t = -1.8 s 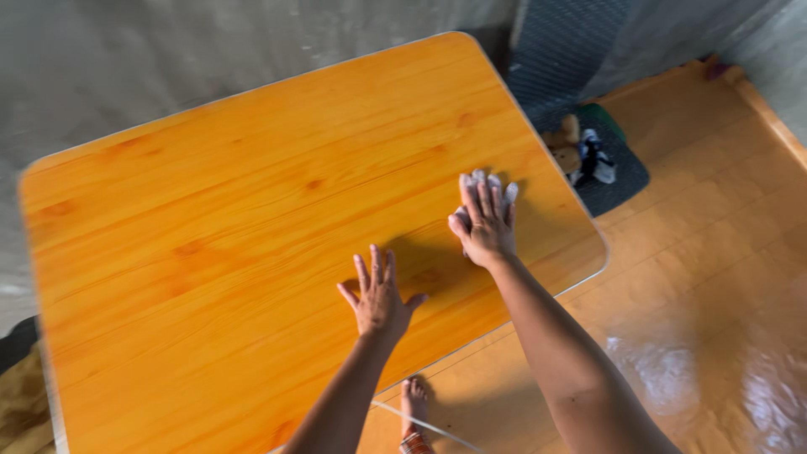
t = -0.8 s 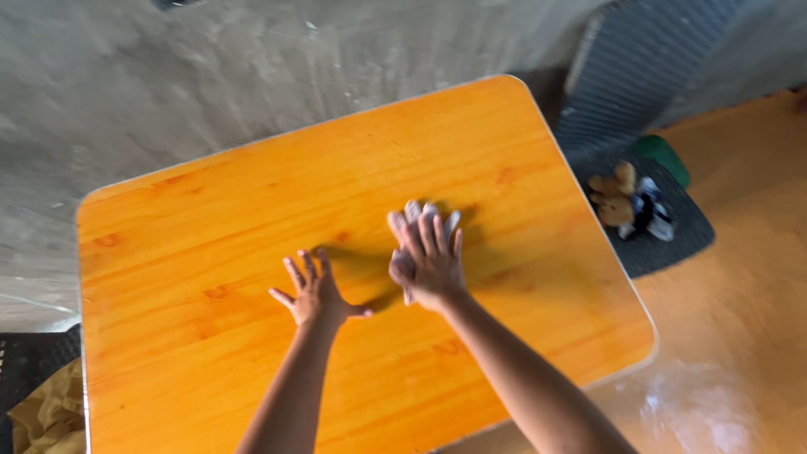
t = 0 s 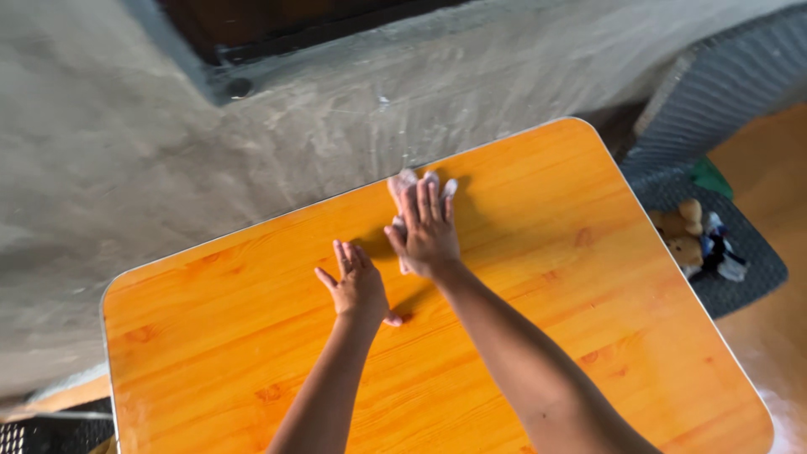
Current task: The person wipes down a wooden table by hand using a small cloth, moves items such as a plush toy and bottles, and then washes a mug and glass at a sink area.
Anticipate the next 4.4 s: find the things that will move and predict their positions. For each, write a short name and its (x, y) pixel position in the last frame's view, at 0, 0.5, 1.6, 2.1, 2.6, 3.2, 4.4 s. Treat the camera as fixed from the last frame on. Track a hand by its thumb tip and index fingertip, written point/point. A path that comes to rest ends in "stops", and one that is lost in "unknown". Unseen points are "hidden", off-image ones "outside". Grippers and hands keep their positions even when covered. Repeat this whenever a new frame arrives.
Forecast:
pale pink knit glove used as a cloth: (417, 209) (630, 287) (588, 174) (558, 206) (615, 340) (568, 321) outside
left hand: (396, 324)/(355, 245) (448, 313)/(437, 236) (489, 326)/(489, 236) (492, 324)/(481, 234) (488, 322)/(466, 253) (407, 367)/(420, 298) outside/(243, 437)
right hand: (389, 230)/(407, 188) (587, 285)/(626, 262) (546, 172)/(588, 151) (524, 222)/(534, 200) (569, 376)/(603, 328) (524, 325)/(564, 291) outside

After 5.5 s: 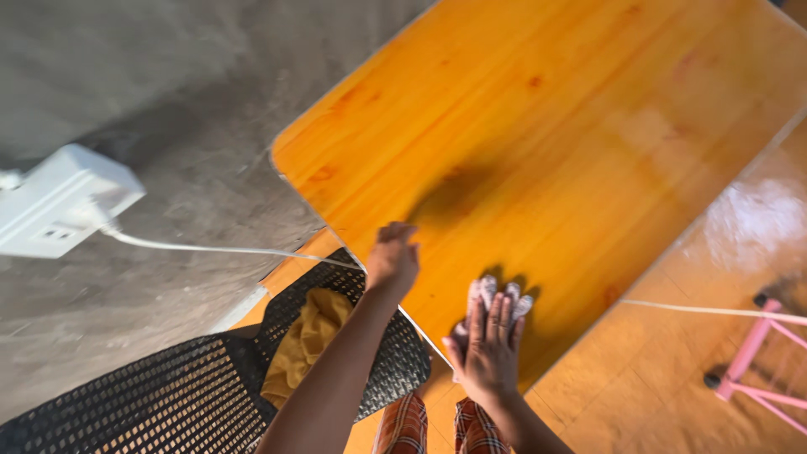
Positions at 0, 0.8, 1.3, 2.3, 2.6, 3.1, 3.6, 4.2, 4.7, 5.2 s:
pale pink knit glove used as a cloth: (494, 313) (326, 158) (503, 247) outside outside outside outside outside outside outside
left hand: (414, 248)/(412, 228) (314, 268)/(310, 246) (426, 282)/(420, 252) outside outside outside outside outside outside outside
right hand: (446, 337)/(483, 296) (286, 195)/(299, 149) (464, 265)/(488, 230) outside outside outside outside unknown

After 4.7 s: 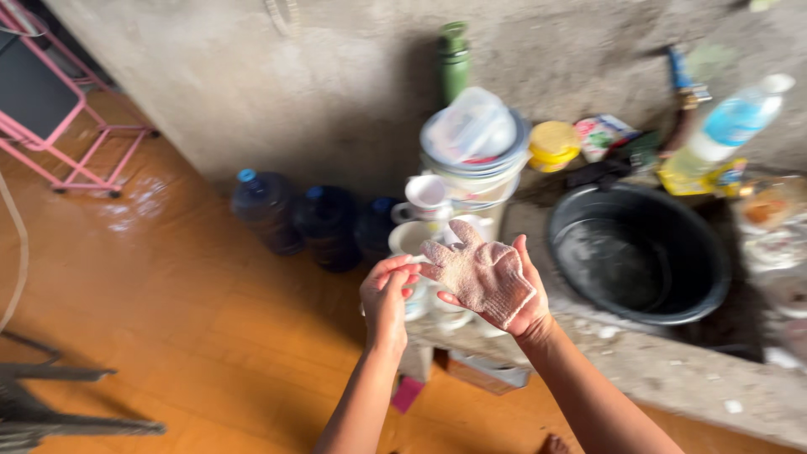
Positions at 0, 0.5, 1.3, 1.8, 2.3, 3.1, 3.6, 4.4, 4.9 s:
pale pink knit glove used as a cloth: (483, 276) (718, 326) outside outside stops
small black cloth: (600, 173) (600, 173) (600, 173) (600, 173) (600, 173) (600, 173) (600, 173) (572, 189) (556, 197)
left hand: (404, 269)/(409, 258) (684, 296)/(689, 291) outside outside (606, 286)/(597, 276) (603, 253)/(598, 231) (603, 260)/(612, 242) (607, 226)/(613, 216) (557, 204)/(546, 196)
right hand: (528, 229)/(453, 223) outside/(745, 277) outside outside (707, 316)/(706, 320) (614, 268)/(633, 256) (617, 269)/(624, 256) (611, 247)/(603, 255) (566, 191)/(583, 190)

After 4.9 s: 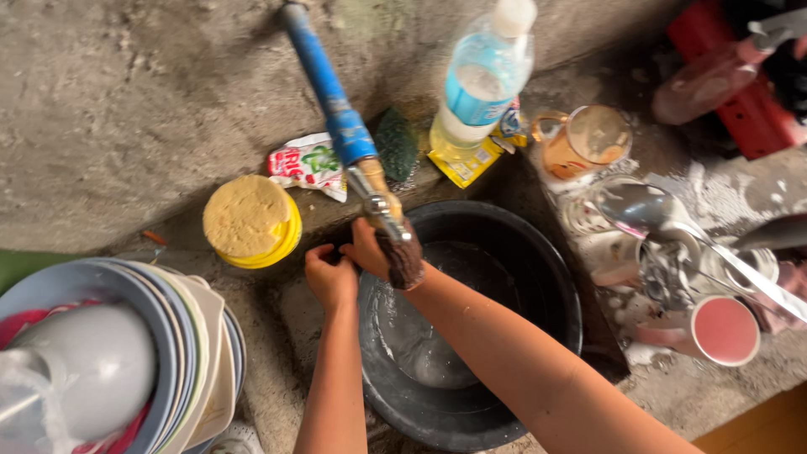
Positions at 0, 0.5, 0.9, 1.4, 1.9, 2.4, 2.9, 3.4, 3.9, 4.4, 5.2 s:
black plastic basin: (464, 325) (464, 325) (464, 325) (464, 325) (459, 323) (486, 409) (468, 417) (472, 407) (438, 326) (417, 325) (417, 325)
small black cloth: (335, 255) (372, 222) (398, 137) (361, 178) stops
left hand: (343, 251)/(324, 248) (377, 219)/(364, 213) (388, 202)/(349, 192) (452, 283)/(434, 268) (501, 367)/(496, 357) (435, 418)/(423, 408) (401, 401)/(387, 385) (425, 408)/(413, 379) (419, 357)/(405, 337) (447, 323)/(433, 311) (430, 248)/(432, 249)
right hand: (340, 251)/(360, 231) (386, 220)/(379, 213) (393, 168)/(402, 154) (500, 328)/(501, 328) (539, 370)/(563, 359) (565, 415)/(578, 422) (490, 440)/(520, 438) (573, 446)/(608, 444) (534, 342)/(541, 334) (517, 323)/(563, 299) (376, 219)/(369, 169)

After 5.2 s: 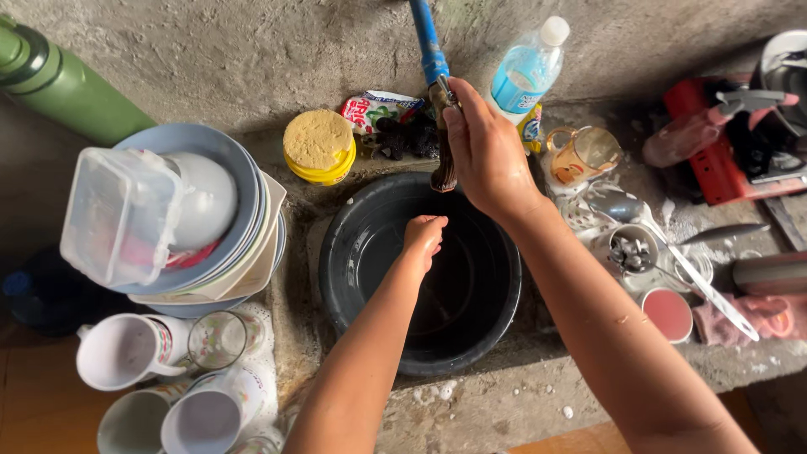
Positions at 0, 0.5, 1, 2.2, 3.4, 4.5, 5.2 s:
amber glass mug: (583, 156) (583, 156) (583, 156) (583, 156) (584, 153) (412, 218) (427, 222)
left hand: (445, 218)/(446, 221) (446, 201)/(447, 204) (452, 177)/(449, 178) (431, 184)/(440, 189) (505, 201)/(508, 199) (380, 229)/(397, 243) (427, 203)/(407, 194)
right hand: (449, 110)/(453, 78) (465, 103)/(449, 91) (460, 99)/(438, 101) (437, 216)/(425, 208) (562, 161)/(559, 160) (424, 217)/(422, 221) (438, 203)/(431, 210)

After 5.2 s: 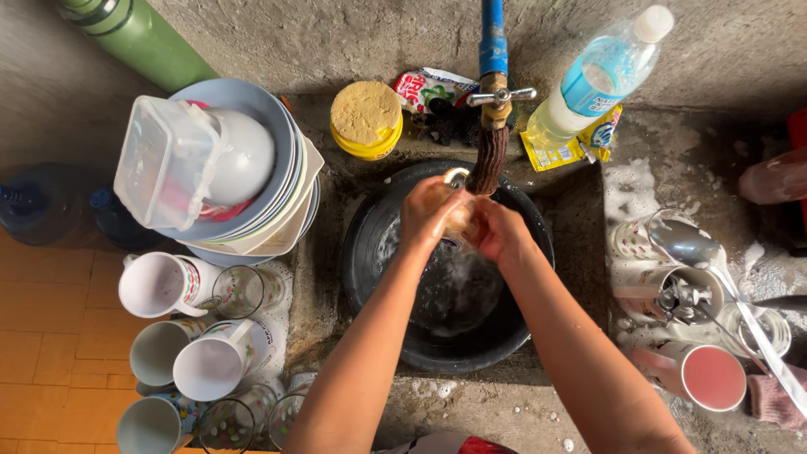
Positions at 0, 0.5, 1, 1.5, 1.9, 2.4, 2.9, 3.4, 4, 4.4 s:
amber glass mug: (460, 214) (448, 213) (450, 203) (443, 203) (463, 216) (490, 210) (434, 190) (493, 214) (497, 257) (483, 316)
left hand: (462, 195)/(445, 181) (432, 188)/(440, 194) (424, 184)/(442, 186) (432, 191)/(452, 198) (457, 184)/(455, 193) (506, 214)/(481, 184) (419, 181)/(439, 189) (461, 185)/(488, 194) (468, 221)/(490, 236) (442, 259)/(483, 276)
right hand: (479, 195)/(470, 201) (449, 230)/(450, 224) (428, 227)/(429, 219) (445, 199)/(446, 196) (448, 196)/(438, 196) (501, 207)/(471, 197) (438, 208)/(439, 204) (467, 200)/(465, 199) (488, 300)/(480, 276) (516, 295)/(500, 295)

